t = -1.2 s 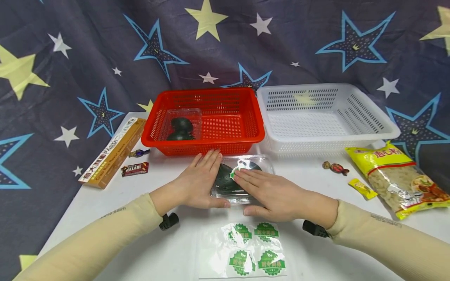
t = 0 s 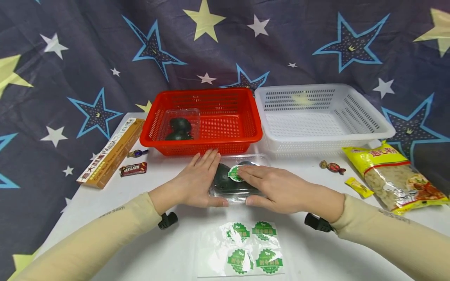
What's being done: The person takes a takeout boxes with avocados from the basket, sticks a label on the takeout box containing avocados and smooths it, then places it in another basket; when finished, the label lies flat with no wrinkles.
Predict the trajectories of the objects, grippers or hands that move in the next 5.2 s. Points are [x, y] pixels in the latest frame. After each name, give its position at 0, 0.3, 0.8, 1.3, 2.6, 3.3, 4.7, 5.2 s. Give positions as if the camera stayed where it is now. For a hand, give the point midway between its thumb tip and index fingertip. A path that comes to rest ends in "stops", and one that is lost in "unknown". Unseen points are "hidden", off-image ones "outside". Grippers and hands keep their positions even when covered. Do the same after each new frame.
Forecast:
right hand: [248, 189] [236, 187] [243, 196] [240, 199] [267, 172] [260, 171] [275, 171] [274, 173]

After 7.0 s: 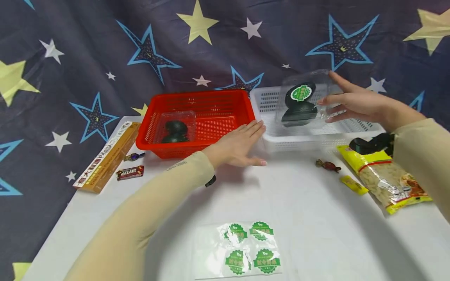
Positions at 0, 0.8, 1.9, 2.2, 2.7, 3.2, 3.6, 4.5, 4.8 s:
clear plastic box of avocados: [304, 101] [285, 122] stops
right hand: [334, 84] [307, 116] [302, 121] [291, 110] [251, 124] [248, 123] [195, 126] [182, 117] [181, 118]

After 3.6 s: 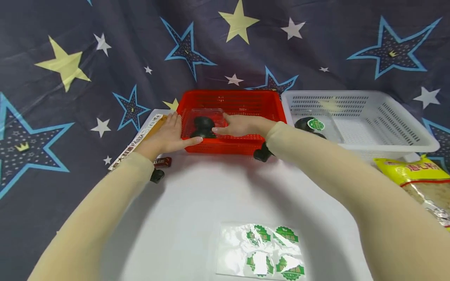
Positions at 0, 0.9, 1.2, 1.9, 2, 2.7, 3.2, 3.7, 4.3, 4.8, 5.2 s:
clear plastic box of avocados: [203, 125] [205, 121] [205, 120] [223, 92] [229, 90] [274, 181] [267, 185] stops
right hand: [226, 125] [214, 115] [212, 115] [241, 82] [252, 81] [309, 181] [295, 188] [296, 188] [295, 187] [294, 161] [291, 159]

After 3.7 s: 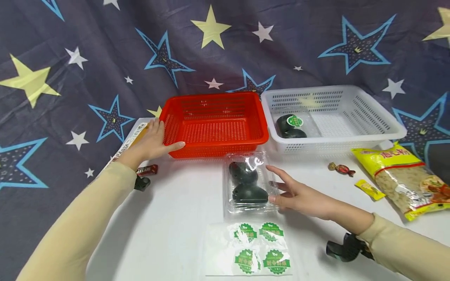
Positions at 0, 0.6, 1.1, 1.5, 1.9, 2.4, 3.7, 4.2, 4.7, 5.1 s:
left hand: [178, 131] [235, 175] [245, 182] [240, 181] [231, 175] [231, 166] [222, 220] [230, 233] [237, 241] [237, 242]
right hand: [275, 183] [274, 183] [272, 158] [271, 157] [287, 177] [283, 173] [281, 229] [271, 245] [257, 239] [245, 240]

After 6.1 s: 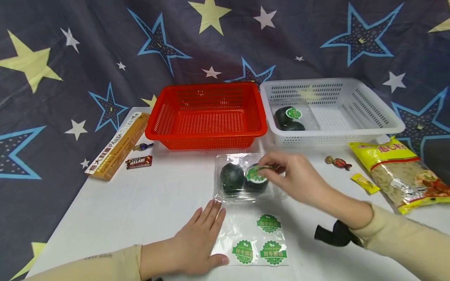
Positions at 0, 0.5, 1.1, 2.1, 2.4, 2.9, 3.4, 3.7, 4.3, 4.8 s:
round green label sticker: [256, 174] [255, 162] [246, 173] stops
left hand: [234, 233] [226, 202] [244, 178] unknown
right hand: [264, 178] [267, 163] [257, 170] [255, 169] [254, 177] [251, 192] [244, 191] [244, 188] [257, 189] [265, 200]

